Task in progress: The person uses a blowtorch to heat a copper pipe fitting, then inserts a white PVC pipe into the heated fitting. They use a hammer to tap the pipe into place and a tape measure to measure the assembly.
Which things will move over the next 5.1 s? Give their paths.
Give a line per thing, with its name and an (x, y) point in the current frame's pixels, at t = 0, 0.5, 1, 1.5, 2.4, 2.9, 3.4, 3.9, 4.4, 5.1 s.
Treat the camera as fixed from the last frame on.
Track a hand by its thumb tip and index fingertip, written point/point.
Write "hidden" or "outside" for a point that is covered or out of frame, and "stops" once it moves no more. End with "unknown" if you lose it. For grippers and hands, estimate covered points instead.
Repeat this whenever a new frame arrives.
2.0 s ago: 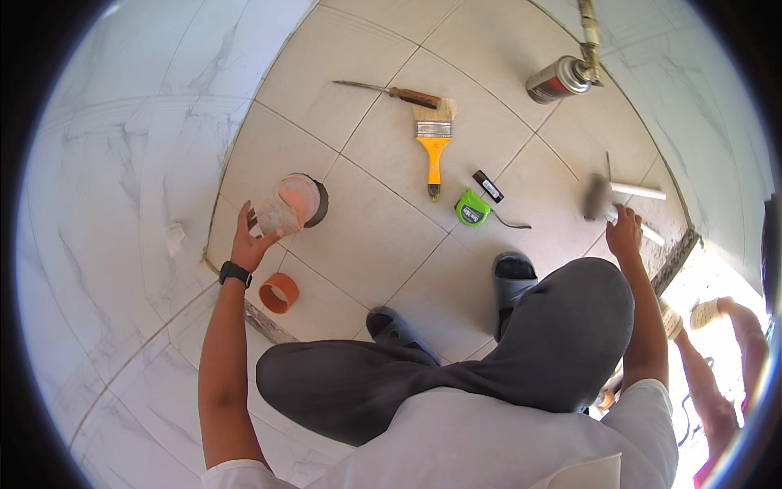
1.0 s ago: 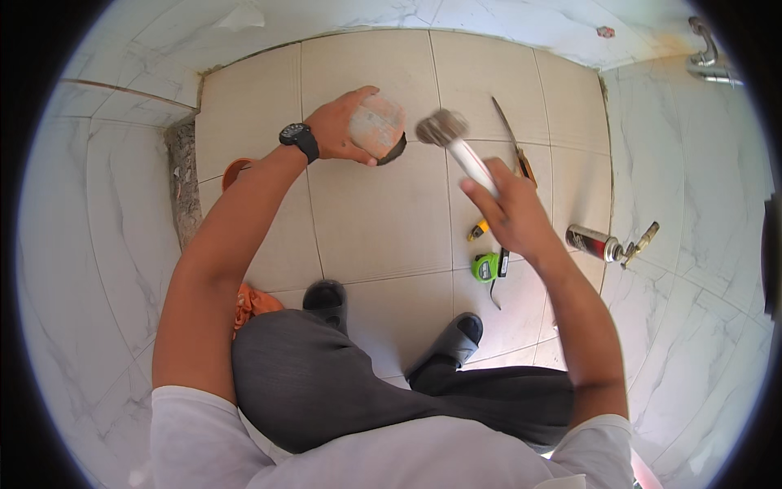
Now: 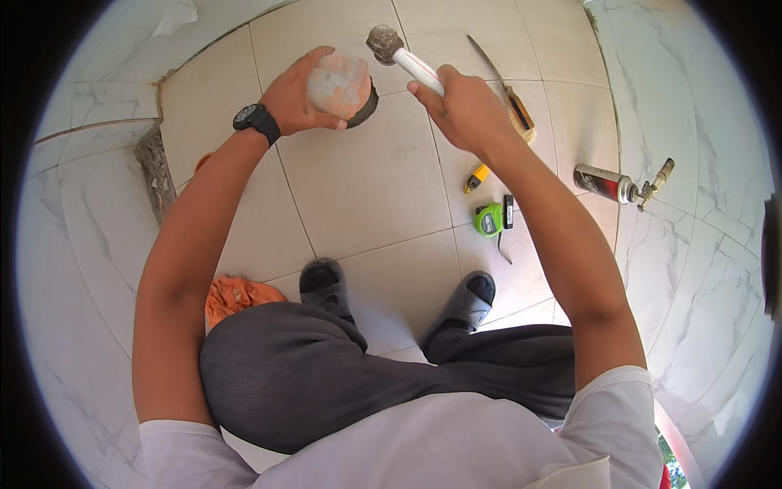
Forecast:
white-handled hammer: (418, 70) (388, 67) (397, 89) (388, 116) (417, 88) (444, 113) (418, 87) (362, 75) (368, 63) (378, 41)
flat orange-grey plastic piece: (338, 86) (341, 87) (340, 83) (347, 86) (348, 92) (359, 104) (358, 107) (347, 105) (344, 99) (349, 91)
left hand: (340, 121)/(332, 47) (343, 121)/(334, 47) (340, 99)/(339, 46) (334, 60)/(347, 46) (333, 71)/(338, 54) (357, 119)/(304, 96) (365, 126)/(310, 89) (354, 118)/(316, 83) (327, 88)/(322, 52) (336, 92)/(332, 62)
right hand: (411, 87)/(447, 96) (384, 92)/(425, 96) (393, 115)/(430, 117) (379, 134)/(412, 140) (404, 106)/(442, 120) (435, 123)/(453, 141) (405, 94)/(428, 109) (358, 87)/(391, 95) (352, 51)/(390, 73) (364, 76)/(406, 100)

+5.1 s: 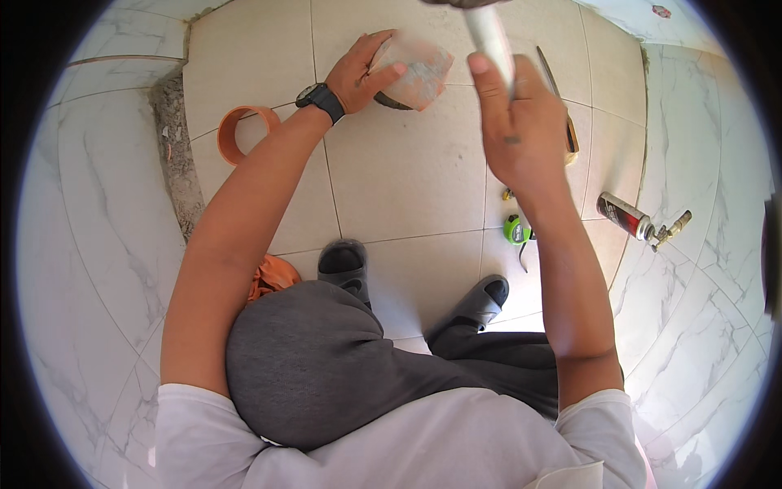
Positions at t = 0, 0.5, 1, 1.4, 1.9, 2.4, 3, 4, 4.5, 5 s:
white-handled hammer: (489, 37) (444, 63) (473, 81) (481, 59) (473, 73) (480, 96) (462, 123) (433, 79) (465, 65) (479, 78)
flat orange-grey plastic piece: (413, 71) (403, 75) (397, 70) (387, 61) (391, 65) (398, 70) (412, 70) (415, 79) (415, 76) (404, 75)
left hand: (402, 69)/(400, 36) (400, 69)/(399, 36) (382, 59)/(382, 30) (373, 47)/(369, 25) (379, 53)/(374, 27) (388, 59)/(381, 30) (403, 67)/(402, 36) (409, 89)/(404, 42) (399, 82)/(393, 39) (390, 77)/(387, 38)
right hand: (470, 70)/(493, 103) (428, 73)/(465, 96) (462, 96)/(491, 111) (486, 87)/(493, 102) (459, 98)/(482, 102) (472, 112)/(499, 124) (458, 142)/(490, 148) (427, 98)/(460, 104) (444, 75)/(477, 99) (469, 94)/(498, 114)

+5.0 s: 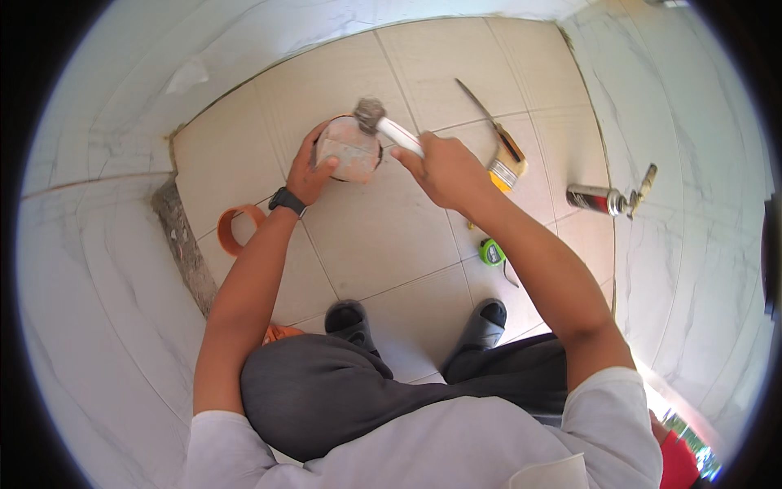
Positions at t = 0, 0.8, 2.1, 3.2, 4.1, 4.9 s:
white-handled hammer: (400, 136) (373, 120) (387, 197) (423, 167) (555, 263) (555, 263)
green tape measure: (491, 253) (491, 253) (491, 253) (491, 253) (491, 253) (466, 254)
left hand: (338, 157)/(327, 122) (333, 158)/(319, 124) (358, 179)/(337, 124) (350, 189)/(328, 125) (229, 182)/(221, 155) (467, 236)/(459, 236)
right hand: (394, 154)/(428, 159) (372, 151)/(398, 151) (378, 211)/(406, 205) (425, 184)/(451, 180) (524, 263)/(542, 245) (465, 272)/(476, 220)

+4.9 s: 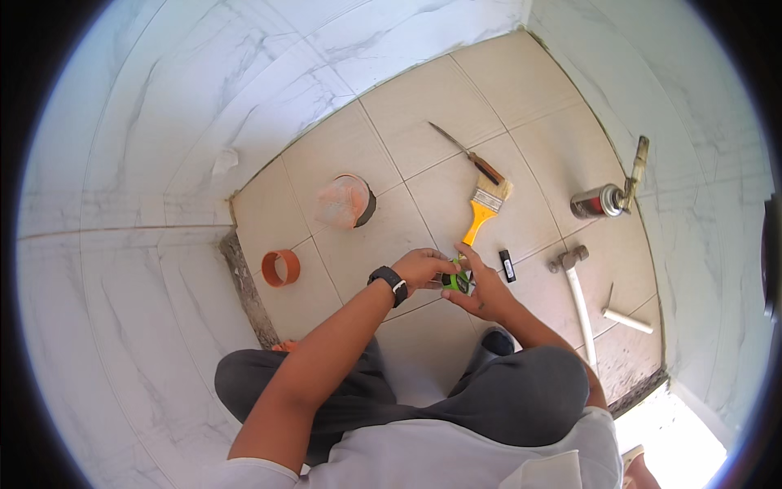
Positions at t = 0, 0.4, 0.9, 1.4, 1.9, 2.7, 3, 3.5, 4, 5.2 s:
green tape measure: (457, 279) (470, 337) (443, 294) (426, 287) (425, 287) (419, 287) stops
left hand: (455, 261)/(452, 263) (343, 125)/(343, 130) (396, 276)/(356, 293) (407, 258)/(356, 305) (408, 263)/(354, 308) stops
right hand: (449, 295)/(460, 245) (474, 336)/(468, 315) (432, 285)/(434, 278) (418, 279)/(421, 273) (417, 281)/(420, 274) (412, 282)/(414, 275) stops

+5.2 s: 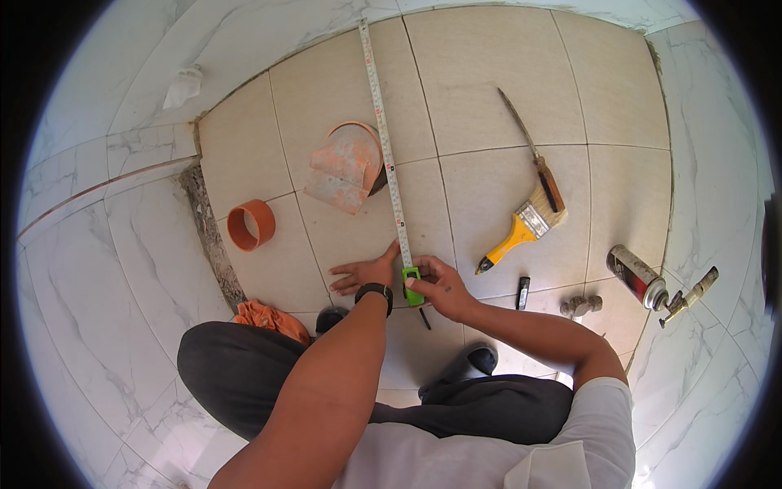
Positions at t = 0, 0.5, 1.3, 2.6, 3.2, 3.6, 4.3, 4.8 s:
green tape measure: (413, 287) (412, 286) (413, 286) (413, 285) (413, 285) (441, 296) (548, 315) (475, 256)
right hand: (407, 282)/(410, 266) (407, 281)/(409, 265) (407, 281)/(409, 264) (406, 283)/(408, 263) (406, 282)/(408, 264) (429, 296)/(428, 271) (496, 285)/(500, 255) (432, 226)/(440, 216)

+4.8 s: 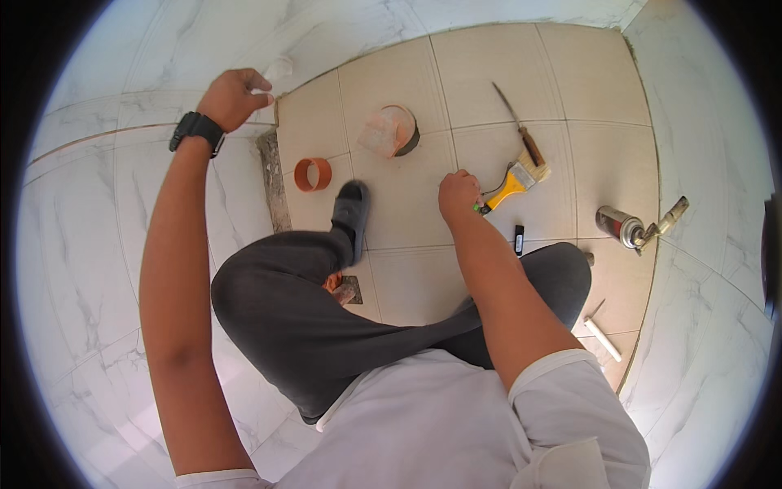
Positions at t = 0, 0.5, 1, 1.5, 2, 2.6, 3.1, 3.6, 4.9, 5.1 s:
white-handled hammer: (590, 259) (590, 259) (590, 259) (590, 259) (590, 259) (588, 295) (477, 200) (397, 143) (411, 157) (417, 157)
flat orange-grey plastic piece: (384, 133) (384, 133) (384, 133) (384, 133) (386, 133) (385, 134) (393, 135) (393, 137) (399, 140) (389, 138)
left hand: (275, 97)/(264, 91) (309, 147)/(309, 135) (369, 124)/(366, 118) (357, 131)/(355, 124) (384, 141)/(387, 119) (377, 150)/(382, 130) (389, 147)/(393, 133) (394, 148)/(395, 138) (391, 146)/(393, 135) (391, 157)/(385, 118)
right hand: (452, 191)/(460, 184) (460, 178)/(464, 174) (481, 148)/(502, 141) (418, 204)/(436, 200) (565, 274)/(581, 270) (577, 294)/(581, 312) (457, 202)/(476, 224) (380, 140)/(402, 158) (394, 155)/(415, 176) (399, 159)/(419, 179)

